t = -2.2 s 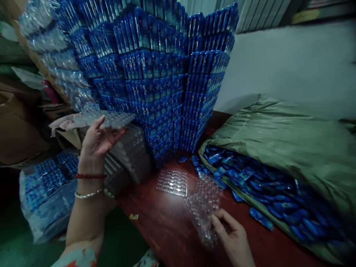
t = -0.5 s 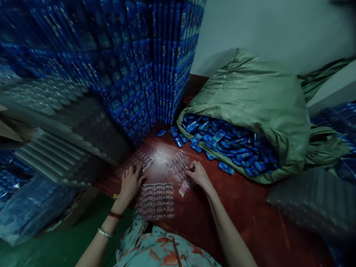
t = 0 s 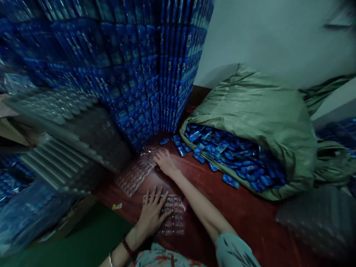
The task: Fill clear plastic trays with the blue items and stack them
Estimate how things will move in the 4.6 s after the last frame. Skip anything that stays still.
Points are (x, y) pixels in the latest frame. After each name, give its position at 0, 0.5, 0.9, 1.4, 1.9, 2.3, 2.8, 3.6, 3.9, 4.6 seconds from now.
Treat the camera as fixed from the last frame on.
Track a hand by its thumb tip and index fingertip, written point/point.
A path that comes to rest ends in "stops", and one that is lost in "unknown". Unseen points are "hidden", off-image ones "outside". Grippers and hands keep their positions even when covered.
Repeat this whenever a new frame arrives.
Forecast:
clear plastic tray: (166, 214) (174, 211) (172, 209) (172, 209) (172, 209) (179, 216) (180, 215) (191, 218) stops
clear plastic tray: (153, 156) (158, 156) (159, 157) (161, 165) (154, 151) stops
blue packet: hidden hidden hidden hidden hidden hidden (184, 179) (181, 178) (177, 185) (180, 189)
blue packet: hidden hidden hidden hidden hidden hidden hidden (190, 175) (206, 182) (196, 202)
left hand: (168, 211)/(168, 192) (177, 192)/(178, 177) (159, 164)/(161, 162) (164, 175)/(166, 175) (184, 181)/(186, 166) (192, 226)/(201, 204) (175, 204)/(178, 192) (182, 179)/(178, 173) (174, 185)/(173, 181) (180, 201)/(187, 201)
right hand: (159, 161)/(155, 160) (167, 140)/(167, 136) (173, 143)/(174, 142) (182, 149)/(179, 143) (233, 149)/(241, 145) (212, 150)/(217, 145) (204, 172)/(203, 165) (185, 173)/(185, 166) (199, 182)/(200, 175) (200, 213)/(189, 196)

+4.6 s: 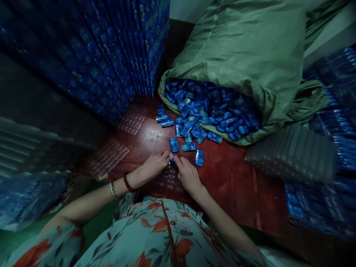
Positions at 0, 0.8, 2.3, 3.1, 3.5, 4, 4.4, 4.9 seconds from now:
blue packet: (172, 159) (163, 153) stops
blue packet: (174, 145) (174, 144) (157, 158) (152, 155) stops
blue packet: (189, 147) (188, 149) (167, 158) (162, 158) stops
blue packet: (167, 123) (167, 123) (167, 123) (167, 120) (145, 132) (153, 163) (155, 159) (152, 159)
blue packet: (199, 157) (199, 157) (199, 157) (198, 158) (170, 170) (165, 164) (163, 162) (163, 159)
left hand: (162, 162)/(170, 160) (178, 150)/(176, 135) (154, 164)/(161, 161) (171, 124)/(174, 123) (148, 134)/(148, 130) (150, 167)/(157, 163) (154, 165)/(161, 161) (164, 120)/(161, 114)
right hand: (181, 167)/(171, 156) (188, 145)/(198, 142) (172, 163)/(165, 161) (200, 161)/(200, 155) (177, 176)/(172, 170) (170, 167)/(165, 167) (164, 167)/(160, 165) (186, 130)/(193, 120)

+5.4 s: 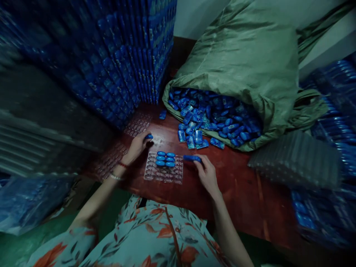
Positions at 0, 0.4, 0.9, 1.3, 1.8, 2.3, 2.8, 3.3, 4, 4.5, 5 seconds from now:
clear plastic tray: (164, 168) (164, 168) (164, 168) (164, 168) (164, 168) (164, 168) (158, 156) (161, 155) (166, 158) stops
blue packet: (149, 137) (149, 167) (159, 170) (158, 164) (161, 158) stops
blue packet: (192, 158) (172, 170) (168, 167) (171, 159) stops
blue packet: (163, 114) (163, 114) (163, 114) (163, 114) (163, 114) (163, 119) (139, 156) (155, 161) (158, 162) stops
blue packet: hidden hidden hidden (190, 143) (187, 144) (188, 169) (160, 175) (164, 165) (168, 164) stops
blue packet: hidden hidden hidden hidden hidden (176, 135) (176, 135) (176, 135) (176, 135) (176, 135) (169, 134)
blue packet: hidden hidden hidden hidden hidden hidden (203, 146) (203, 146) (203, 146) (200, 144) (196, 149)
left hand: (151, 139)/(153, 135) (150, 169)/(149, 165) (154, 174)/(161, 171) (154, 169)/(162, 166) (162, 128)/(163, 125) (161, 124)/(164, 118) (137, 159)/(139, 156) (147, 167)/(155, 162) (157, 168)/(165, 164) (169, 134)/(170, 130) (169, 133)/(166, 129)
right hand: (195, 160)/(192, 156) (175, 173)/(171, 168) (170, 170)/(167, 169) (192, 156)/(187, 152) (186, 148)/(187, 137) (189, 170)/(188, 166) (165, 177)/(160, 171) (172, 171)/(165, 167) (172, 169)/(164, 165) (195, 143)/(201, 140) (198, 152)/(196, 149)

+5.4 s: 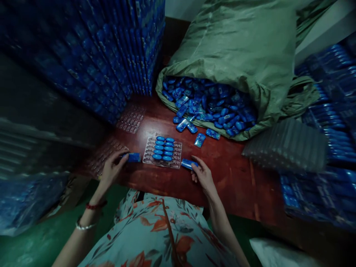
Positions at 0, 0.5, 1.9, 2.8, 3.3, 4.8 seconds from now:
blue packet: (131, 157) (152, 165) (157, 160) stops
blue packet: (190, 164) (172, 164) (169, 161) stops
blue packet: hidden hidden (181, 125) (162, 118) (139, 140) (155, 137)
blue packet: (200, 140) (200, 140) (200, 140) (204, 147) (187, 144) (183, 141)
left hand: (129, 156)/(130, 153) (145, 171)/(150, 164) (155, 164)/(153, 162) (161, 120)/(162, 114) (144, 142)/(143, 139) (176, 121)/(179, 117)
right hand: (192, 163)/(192, 157) (175, 167)/(173, 163) (184, 158)/(187, 155) (201, 142)/(205, 139) (184, 144)/(186, 139) (191, 127)/(195, 125)

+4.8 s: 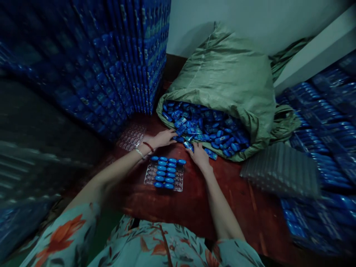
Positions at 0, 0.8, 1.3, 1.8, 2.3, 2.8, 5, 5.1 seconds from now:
blue packet: (178, 139) (145, 165) (153, 162) stops
blue packet: (189, 146) (183, 168) (180, 166) stops
blue packet: hidden (170, 132) (170, 132) (172, 134) (160, 133) (132, 169) (151, 167) (151, 167)
blue packet: (211, 154) (211, 154) (211, 154) (207, 152) (193, 159) (187, 180) (180, 172) (180, 172)
left hand: (175, 141)/(177, 137) (139, 166)/(142, 159) (153, 166)/(157, 167) (171, 140)/(173, 136) (159, 141)/(161, 140) (129, 175)/(131, 167) (181, 103)/(181, 102) (180, 107)/(181, 107)
right hand: (189, 147)/(193, 145) (189, 173)/(182, 166) (183, 171)/(175, 166) (207, 154)/(211, 149) (199, 164)/(196, 161) (187, 181)/(187, 177) unknown

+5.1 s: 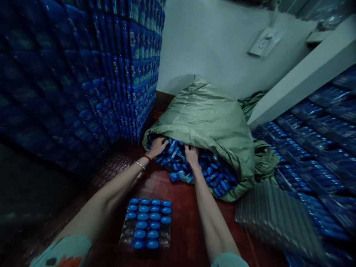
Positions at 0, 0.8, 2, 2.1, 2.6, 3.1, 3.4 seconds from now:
clear plastic tray: (146, 228) (146, 228) (146, 228) (146, 228) (146, 228) (143, 233) (138, 252)
blue packet: hidden hidden (124, 195) (123, 199) (108, 222) (121, 232) (116, 248)
blue packet: hidden hidden (196, 232) (183, 236) (169, 232) (160, 242) (159, 255)
left hand: (168, 140)/(169, 140) (154, 177)/(159, 169) (126, 199)/(128, 196) (124, 201)/(127, 197) (105, 223)/(104, 216) (111, 244)/(124, 236) (105, 262)/(120, 259)

